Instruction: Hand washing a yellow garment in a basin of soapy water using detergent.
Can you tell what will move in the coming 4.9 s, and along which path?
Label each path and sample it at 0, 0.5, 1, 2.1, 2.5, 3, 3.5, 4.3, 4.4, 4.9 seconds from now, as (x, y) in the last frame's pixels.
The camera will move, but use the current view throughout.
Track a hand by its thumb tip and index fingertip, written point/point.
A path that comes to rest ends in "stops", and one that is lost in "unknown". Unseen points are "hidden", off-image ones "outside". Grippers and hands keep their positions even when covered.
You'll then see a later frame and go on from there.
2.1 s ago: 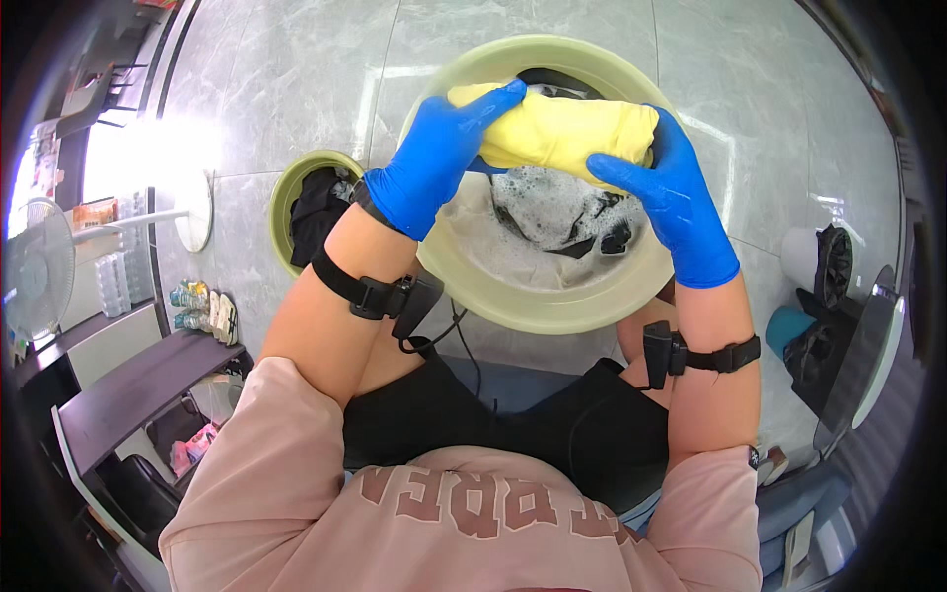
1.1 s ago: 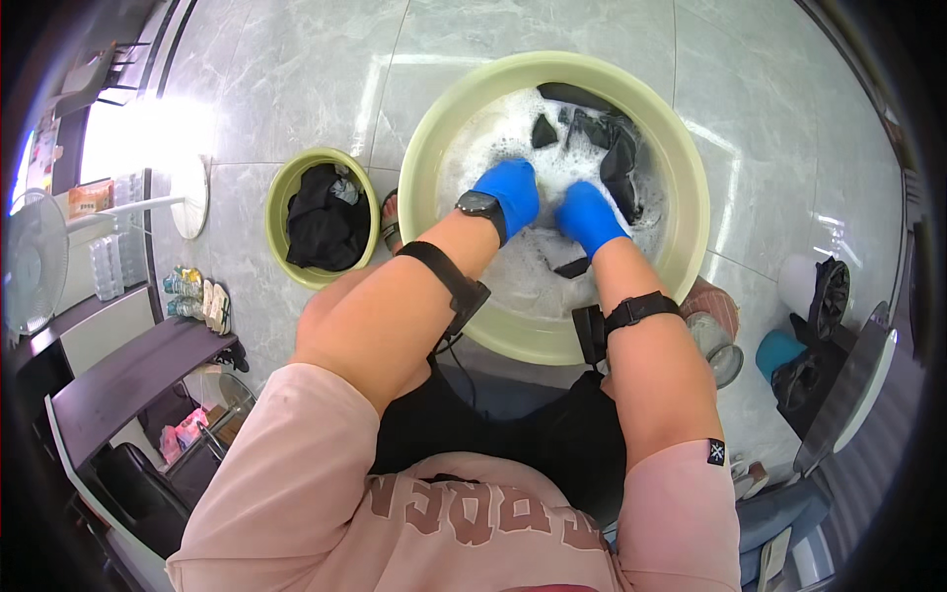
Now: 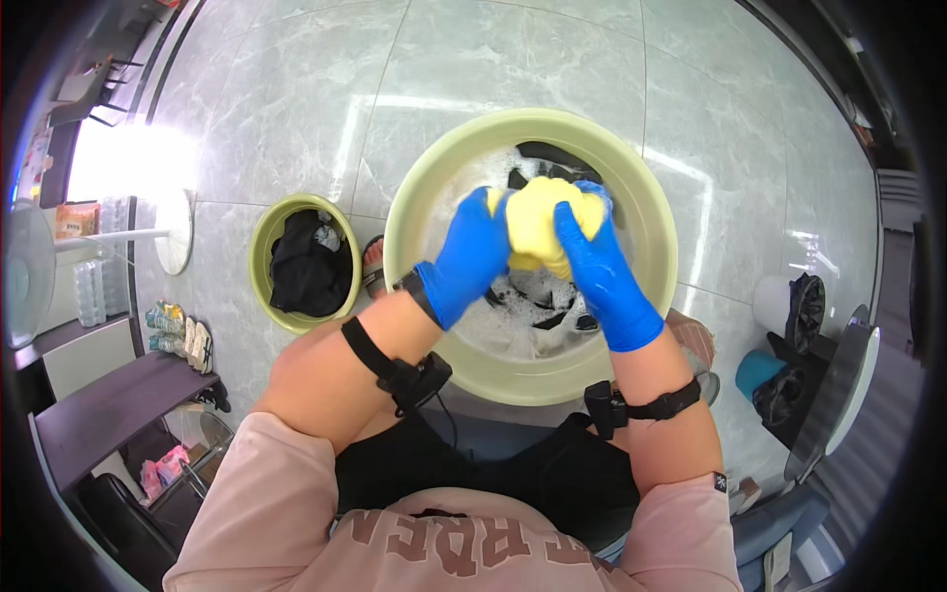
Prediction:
yellow garment: (542, 221) (553, 240) (526, 238) (537, 230) (514, 234) (512, 245) (539, 269) (557, 247) (560, 249) (539, 241)
left hand: (517, 210)/(523, 199) (536, 250)/(525, 232) (488, 202)/(483, 205) (492, 184)/(479, 184) (499, 171)/(487, 173) (512, 187)/(500, 184) (527, 206)/(552, 216) (530, 218)/(549, 212) (531, 225)/(545, 217) (495, 213)/(506, 213)
right hand: (547, 217)/(566, 184) (555, 216)/(568, 198) (543, 261)/(574, 217) (549, 251)/(582, 208) (523, 272)/(513, 234) (512, 270)/(507, 238) (577, 306)/(562, 265) (590, 230)/(569, 215) (579, 224)/(547, 215) (539, 257)/(570, 214)

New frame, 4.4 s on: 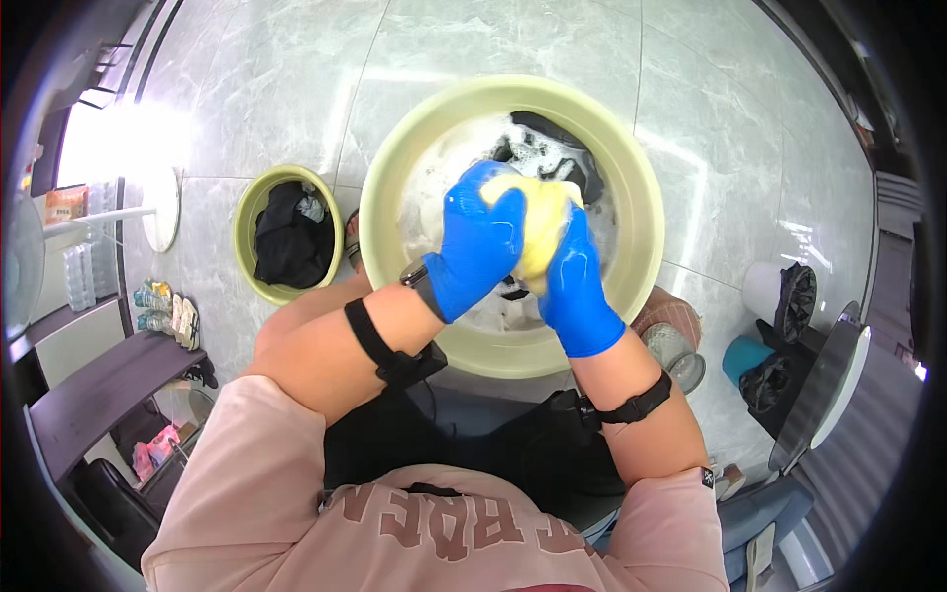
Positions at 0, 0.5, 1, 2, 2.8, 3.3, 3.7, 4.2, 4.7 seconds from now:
yellow garment: (542, 221) (521, 213) (497, 230) (500, 236) (531, 251) (534, 224) (523, 236) (505, 202) (500, 221)
left hand: (512, 194)/(527, 187) (477, 183)/(490, 184) (432, 145)/(452, 138) (450, 129)/(472, 127) (522, 183)/(546, 195) (516, 208)/(531, 200) (501, 202)/(511, 193) (432, 152)/(450, 154) (418, 136)/(440, 134)
right hand: (563, 196)/(530, 186) (520, 228)/(554, 185) (507, 246)/(506, 224) (513, 238)/(514, 230) (546, 286)/(542, 235) (558, 191)/(544, 196) (533, 198)/(528, 208) (539, 238)/(542, 205) (512, 231)/(507, 215)

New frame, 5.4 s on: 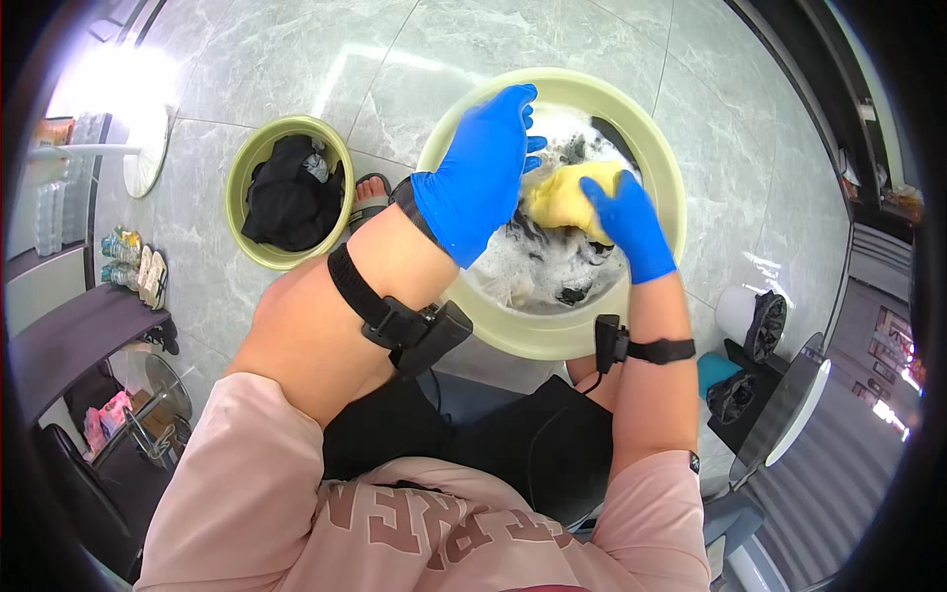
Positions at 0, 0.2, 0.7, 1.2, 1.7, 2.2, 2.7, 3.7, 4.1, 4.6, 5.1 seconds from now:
yellow garment: (570, 200) (560, 178) (564, 203) (594, 228) (594, 209) (592, 203) (519, 209) (543, 190) (549, 200) (595, 238) (584, 200)
left hand: (526, 91)/(535, 104) (537, 98)/(545, 102) (542, 133)/(533, 144) (578, 164)/(597, 179) (594, 192)/(612, 185) (564, 153)/(567, 163) (538, 120)/(540, 122) (542, 105)/(545, 109) (539, 120)/(544, 126) (577, 160)/(601, 175) (577, 168)/(587, 165)
right hand: (585, 183)/(611, 180) (558, 189)/(575, 182) (577, 207)/(592, 180) (605, 255)/(632, 203) (596, 199)/(579, 194) (606, 201)/(616, 181) (535, 223)/(534, 191) (553, 206)/(547, 180) (565, 209)/(555, 186) (618, 265)/(623, 225) (594, 185)/(587, 181)

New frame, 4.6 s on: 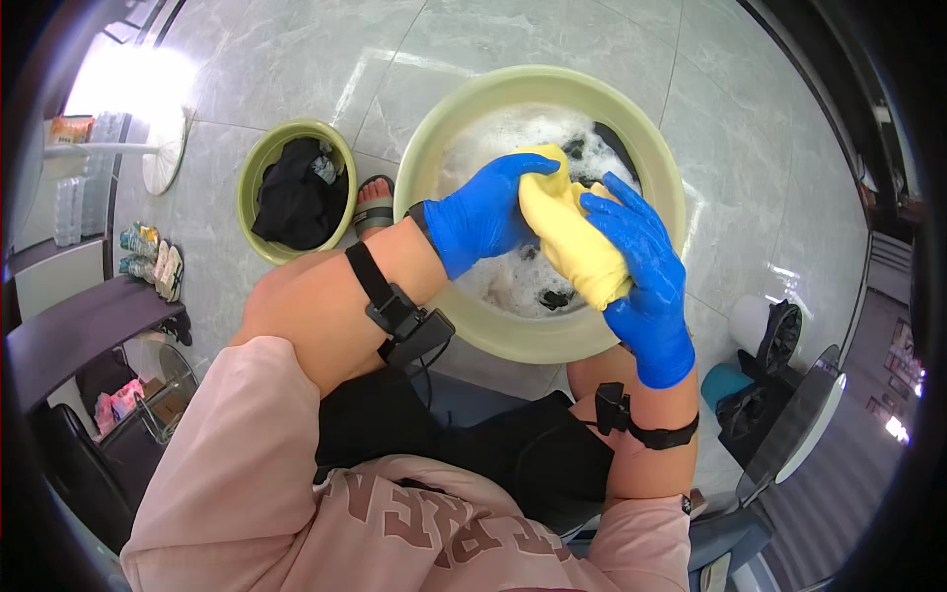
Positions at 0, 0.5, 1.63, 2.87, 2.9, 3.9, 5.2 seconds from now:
yellow garment: (568, 234) (564, 197) (525, 204) (528, 213) (529, 212) (576, 199) (527, 205)
left hand: (551, 157)/(579, 171) (554, 165)/(568, 162) (515, 132)/(520, 136) (526, 122)/(539, 131) (526, 122)/(539, 131) (561, 190)/(575, 165) (495, 109)/(502, 115)
right hand: (591, 262)/(588, 218) (572, 181)/(568, 178) (544, 227)/(541, 204) (529, 222)/(537, 213) (531, 221)/(539, 212) (579, 219)/(612, 185) (533, 220)/(544, 204)

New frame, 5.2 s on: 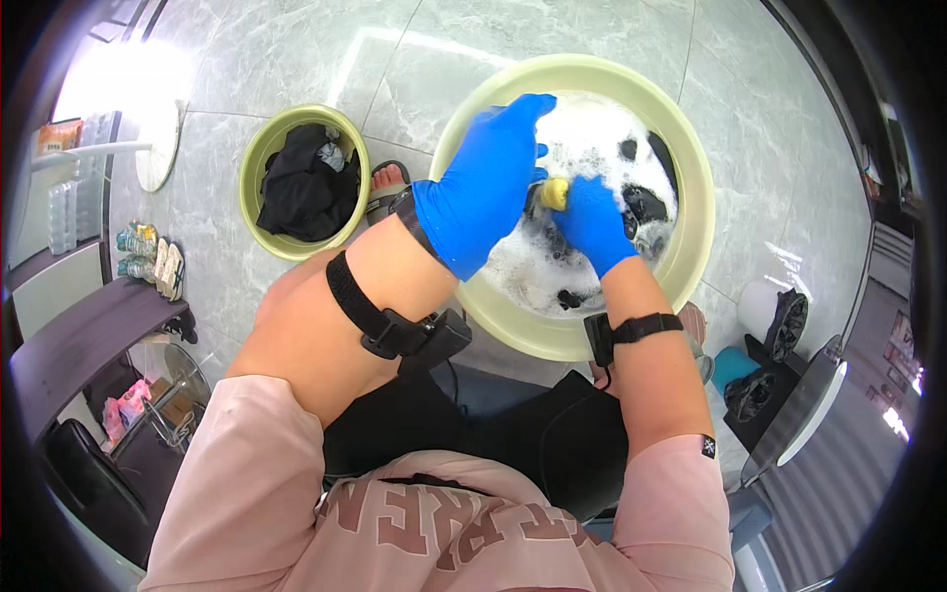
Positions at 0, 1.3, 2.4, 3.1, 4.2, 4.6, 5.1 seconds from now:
yellow garment: (555, 194) (583, 193) (613, 193) (612, 190) (612, 221) (616, 205) (596, 206)
left hand: (545, 101)/(544, 104) (570, 128)/(567, 151) (595, 182)/(604, 171) (563, 109)/(575, 135) (621, 213)/(614, 188) (597, 172)/(610, 172) (585, 156)/(605, 158)
right hand: (562, 210)/(573, 193) (566, 187)/(587, 181) (635, 176)/(611, 177) (656, 186)/(661, 174) (642, 215)/(640, 189) (684, 193)/(655, 175) (588, 239)/(628, 168)

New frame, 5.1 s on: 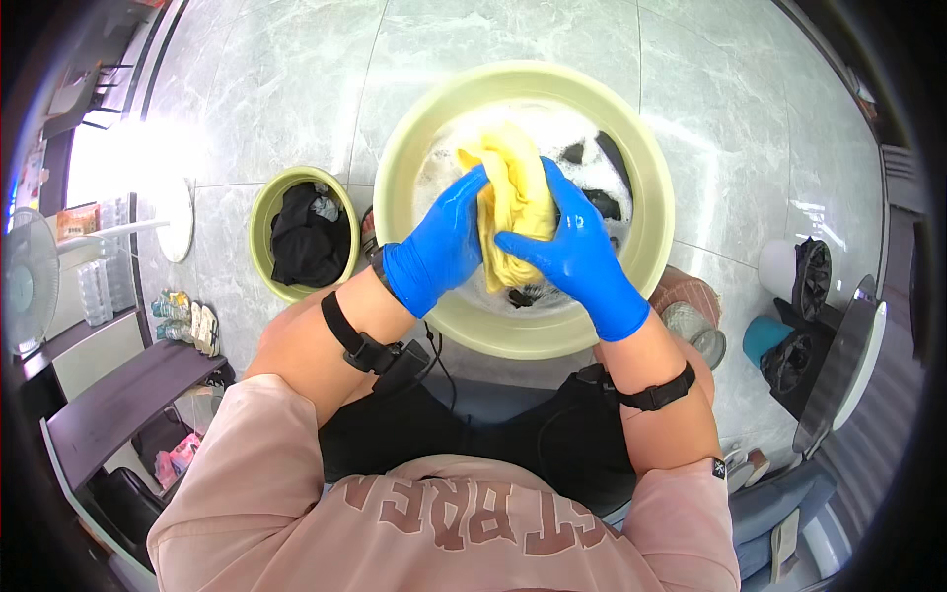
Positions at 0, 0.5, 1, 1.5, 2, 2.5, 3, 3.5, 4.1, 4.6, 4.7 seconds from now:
yellow garment: (512, 204) (541, 180) (513, 196) (488, 178) (496, 210) (535, 209) (541, 210) (490, 210) (511, 216) (516, 208) (517, 208)
left hand: (485, 162)/(517, 157) (484, 154)/(523, 146) (447, 147)/(487, 135) (386, 143)/(450, 128) (396, 143)/(436, 138) (435, 194)/(458, 180) (495, 249)/(504, 177) (498, 223)/(505, 185) (481, 219)/(514, 186) (491, 208)/(501, 189) (507, 221)/(515, 203)
right hand: (505, 237)/(537, 160) (598, 183)/(585, 149) (595, 169)/(576, 152) (589, 178)/(575, 154) (585, 217)/(575, 166) (624, 203)/(616, 143) (615, 204)/(634, 145) (528, 254)/(521, 197) (527, 214)/(561, 144) (523, 241)/(564, 153) (524, 240)/(556, 158)

